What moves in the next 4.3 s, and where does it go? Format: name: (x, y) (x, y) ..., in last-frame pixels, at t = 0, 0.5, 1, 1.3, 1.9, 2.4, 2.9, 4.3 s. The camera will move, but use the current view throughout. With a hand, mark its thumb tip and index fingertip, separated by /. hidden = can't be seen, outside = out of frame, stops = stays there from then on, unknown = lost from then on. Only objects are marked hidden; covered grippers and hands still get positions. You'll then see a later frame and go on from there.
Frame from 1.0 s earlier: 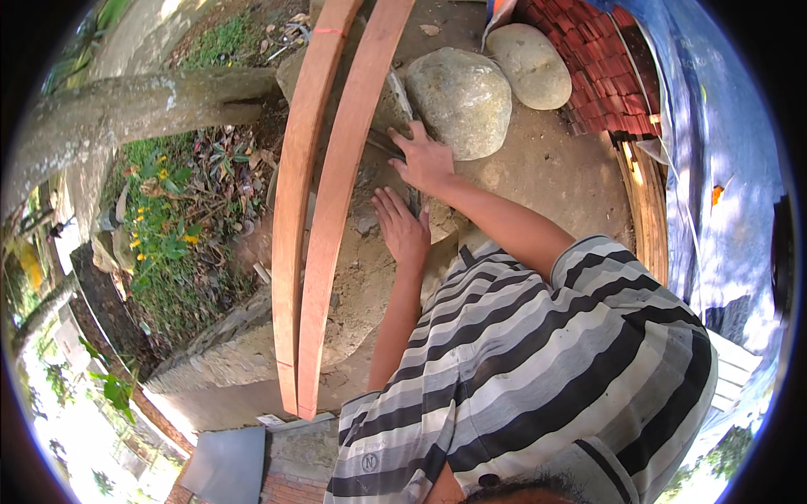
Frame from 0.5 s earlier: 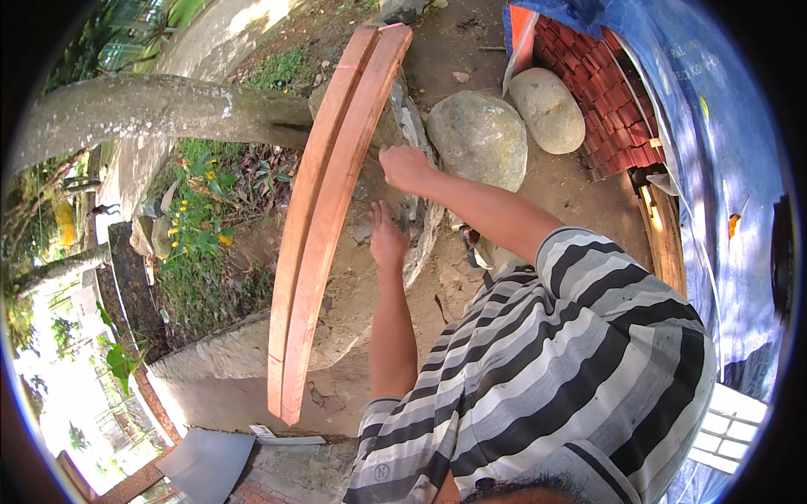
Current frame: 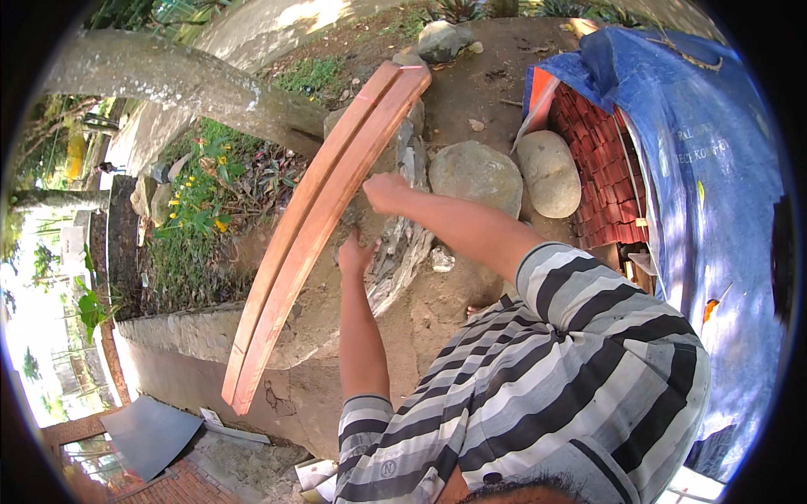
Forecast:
red carpenter's pencil: (412, 67) (412, 67) (412, 67) (412, 67) (410, 75) (412, 65) (415, 55) (416, 50)
left hand: (376, 239)/(354, 227) (340, 199)/(343, 221) (348, 205)/(343, 221) (374, 150)/(356, 144) (399, 117)/(373, 100) (401, 117)/(375, 101) (402, 107)/(378, 97) (402, 109)/(381, 98)
right hand: (380, 202)/(377, 195) (388, 194)/(383, 189) (412, 178)/(412, 167) (434, 96)/(430, 102) (405, 100)/(397, 101) (400, 86)/(399, 87) (406, 85)/(400, 80) (411, 86)/(410, 80)

